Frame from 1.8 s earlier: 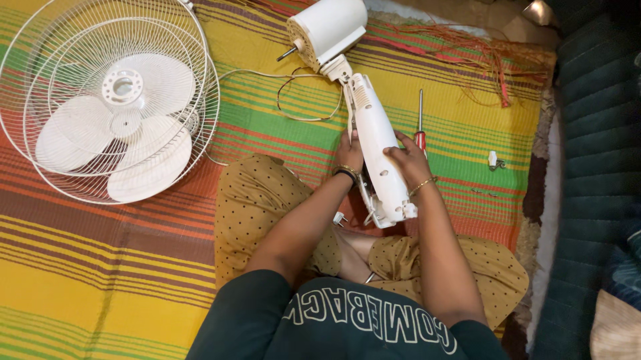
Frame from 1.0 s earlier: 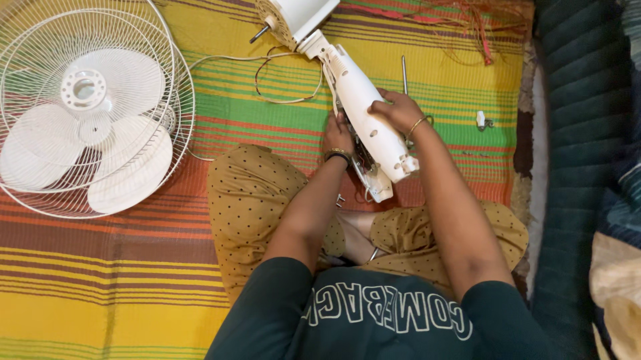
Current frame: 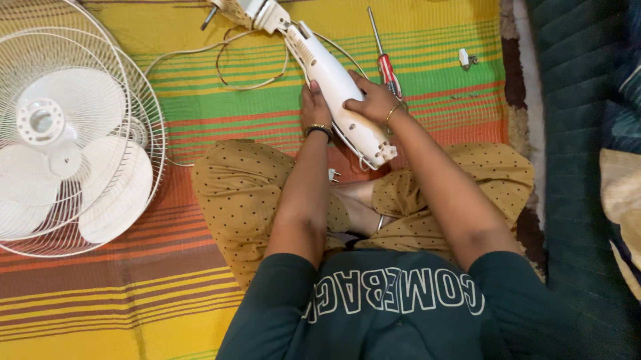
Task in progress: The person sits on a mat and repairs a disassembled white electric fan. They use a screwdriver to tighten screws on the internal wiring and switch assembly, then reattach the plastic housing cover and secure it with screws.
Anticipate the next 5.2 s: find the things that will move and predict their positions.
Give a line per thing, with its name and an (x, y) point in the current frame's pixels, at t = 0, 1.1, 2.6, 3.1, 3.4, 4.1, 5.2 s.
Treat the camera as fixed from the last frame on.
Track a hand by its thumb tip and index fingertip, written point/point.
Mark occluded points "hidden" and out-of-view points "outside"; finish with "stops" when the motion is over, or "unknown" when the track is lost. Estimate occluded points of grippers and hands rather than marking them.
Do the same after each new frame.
white fan body with motor: (272, 18) (281, 33) (295, 42) (274, 27) (269, 21) (273, 18) (276, 17)
white plastic housing cover: (339, 95) (338, 97) (339, 92) (335, 94) (333, 92) (342, 89) (372, 1)
left hand: (313, 81)/(307, 81) (365, 154)/(358, 134) (364, 154)/(351, 143) (349, 100)/(327, 104) (345, 78)/(304, 83) (301, 62)/(320, 60) (306, 60)/(317, 61)
right hand: (346, 105)/(353, 70) (368, 147)/(377, 105) (381, 162)/(387, 107) (365, 159)/(384, 111) (368, 159)/(378, 106) (372, 142)/(375, 77) (410, 28)/outside

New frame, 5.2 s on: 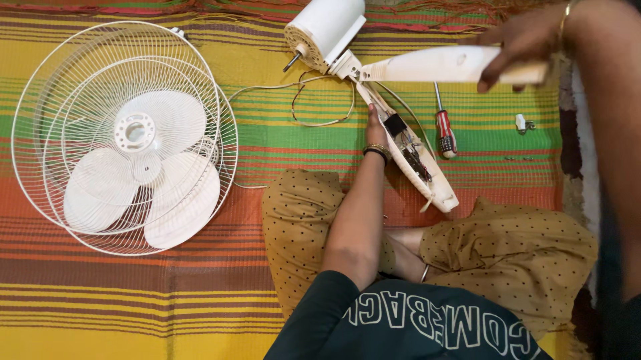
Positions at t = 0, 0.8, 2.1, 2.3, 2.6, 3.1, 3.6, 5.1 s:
white plastic housing cover: (449, 65) (448, 37) (450, 50) (448, 63) (436, 68) (443, 57) (451, 60) (432, 58)
right hand: (485, 93)/(476, 40) (471, 57)/outside (477, 74)/(461, 20) (487, 90)/(474, 35) (472, 101)/(452, 45) (483, 81)/(468, 28) (493, 71)/(485, 36) (473, 81)/(450, 37)

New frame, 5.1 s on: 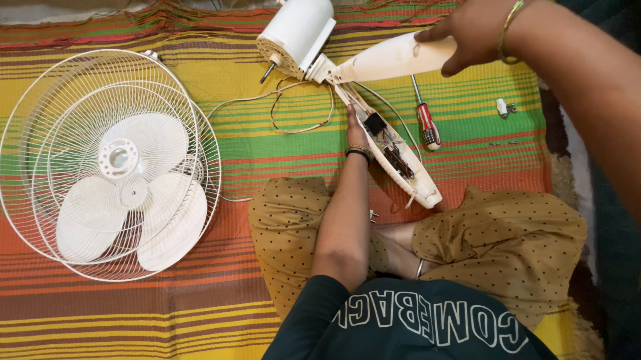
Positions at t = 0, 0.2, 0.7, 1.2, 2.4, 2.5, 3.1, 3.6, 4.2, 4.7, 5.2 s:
white fan body with motor: (322, 70) (322, 69) (321, 71) (319, 71) (320, 69) (320, 66) (320, 73) (322, 75) (328, 82) (327, 84) (320, 87)
white plastic housing cover: (403, 57) (397, 73) (408, 79) (397, 94) (376, 139) (375, 137) (377, 144) (366, 135) (365, 150) (373, 150) (365, 141)
left hand: (348, 106)/(357, 109) (348, 106)/(355, 109) (346, 108)/(352, 112) (345, 108)/(347, 114) (355, 103)/(365, 107) (354, 104)/(363, 105) (353, 113)/(357, 115) (381, 135)/(352, 134) (363, 142)/(359, 137) (361, 138)/(370, 139) (371, 132)/(364, 143)
right hand: (445, 77)/(418, 34) (434, 102)/(409, 64) (451, 107)/(429, 67) (439, 135)/(422, 94) (404, 199)/(403, 165) (402, 194)/(401, 165) (390, 175)/(397, 148) (379, 185)/(401, 142) (374, 205)/(399, 153) (388, 180)/(391, 156) (388, 171)/(398, 143)

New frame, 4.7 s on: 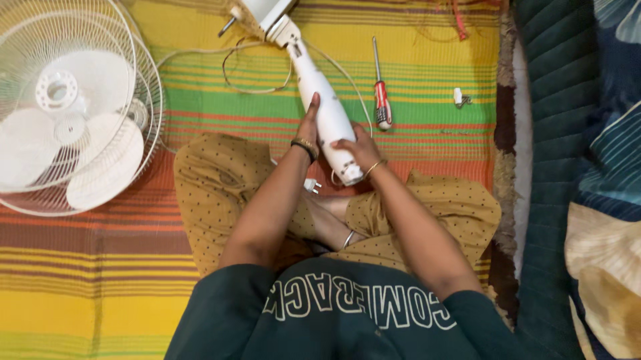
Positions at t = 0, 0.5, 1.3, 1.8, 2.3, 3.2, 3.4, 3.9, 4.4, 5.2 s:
white fan body with motor: (285, 32) (278, 34) (273, 29) (277, 28) (285, 16) (286, 19) (282, 21) (282, 15) stops
white plastic housing cover: (327, 112) (320, 102) (322, 96) (321, 84) (327, 94) (324, 91) stops
small metal screw: hidden hidden hidden hidden (443, 129) (431, 126) (421, 109) (345, 90) (340, 86) (336, 84)
left hand: (315, 97)/(329, 103) (326, 93)/(322, 106) (328, 90)/(323, 96) (357, 112)/(353, 110) (348, 116)/(350, 114) (342, 118)/(349, 114) (342, 117)/(348, 113) (335, 117)/(344, 108) stops
right hand: (334, 144)/(345, 122) (336, 135)/(352, 109) (360, 153)/(371, 130) (348, 168)/(369, 131) (474, 99)/(487, 96) (433, 126)/(441, 125) (418, 110)/(421, 111) (346, 90)/(348, 91) (339, 88)/(341, 88) (336, 89)/(338, 89)

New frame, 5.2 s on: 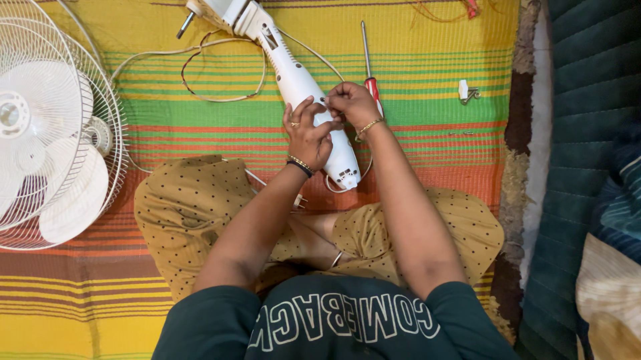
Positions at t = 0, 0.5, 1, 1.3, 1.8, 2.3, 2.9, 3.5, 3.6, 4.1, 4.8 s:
white fan body with motor: (254, 21) (254, 21) (259, 29) (256, 37) (276, 65) (275, 57) (259, 45) (262, 22) (260, 16) (260, 8) (271, 20)
white plastic housing cover: (311, 105) (309, 106) (314, 108) (316, 111) (312, 107) (313, 108) (319, 124) (317, 111) (316, 106) (316, 99) (326, 109)
red-handled screwdriver: (370, 79) (370, 79) (370, 79) (370, 79) (370, 79) (370, 79) (370, 79) (400, 49) (409, 49) (366, 80) (342, 66)
small metal screw: (454, 133) (454, 133) (454, 133) (452, 126) (371, 150) (360, 161) hidden hidden hidden hidden hidden
left hand: (328, 137)/(340, 128) (327, 137)/(338, 129) (335, 139)/(344, 128) (340, 137)/(346, 123) (340, 134)/(342, 121) (341, 135)/(345, 122) (354, 157)/(312, 87) (345, 156)/(305, 84) (345, 153)/(305, 78) (349, 146)/(309, 74) (359, 153)/(325, 77)
right hand: (328, 100)/(330, 99) (325, 90)/(329, 92) (473, 136)/(490, 131) (456, 123)/(464, 122) (381, 153)/(378, 146) (370, 160)/(366, 155) (422, 124)/(431, 122) (407, 68)/(426, 51) (417, 62)/(438, 43) (371, 86)/(393, 68) (344, 70)/(328, 17)

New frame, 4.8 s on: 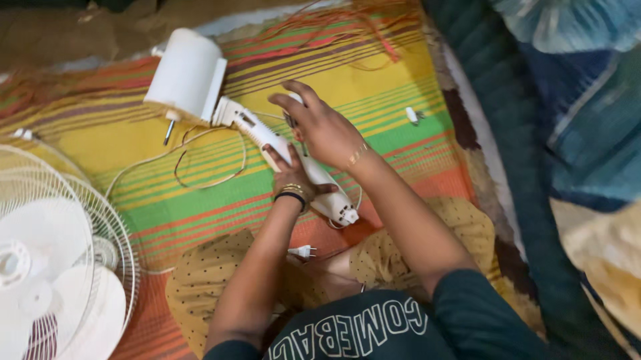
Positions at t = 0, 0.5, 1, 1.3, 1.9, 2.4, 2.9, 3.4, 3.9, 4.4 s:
white fan body with motor: (227, 113) (224, 119) (225, 121) (223, 120) (222, 123) (220, 121) (223, 122) (227, 116) (226, 120) (205, 114)
white plastic housing cover: (295, 165) (295, 168) (296, 168) (292, 167) (294, 167) (293, 168) (297, 168) (302, 168) (303, 179) (291, 158)
red-handled screwdriver: (296, 128) (303, 141) (320, 131) (298, 135) (303, 136) (308, 130) (310, 133) (322, 127) (318, 140) (303, 156)
left hand: (337, 192)/(286, 141) (337, 190)/(283, 141) (336, 189)/(283, 140) (332, 187)/(280, 141) (332, 183)/(280, 141) (333, 182)/(280, 138) (333, 178)/(275, 143) (293, 143)/(256, 151) (273, 134)/(270, 138) (259, 130)/(242, 123)
right hand: (299, 130)/(274, 99) (278, 116)/(300, 89) (309, 103)/(333, 95) (297, 136)/(295, 108) (286, 117)/(314, 100) (292, 103)/(324, 92) (296, 107)/(323, 87) (307, 131)/(331, 108) (305, 153)/(318, 118) (313, 176)/(310, 156)

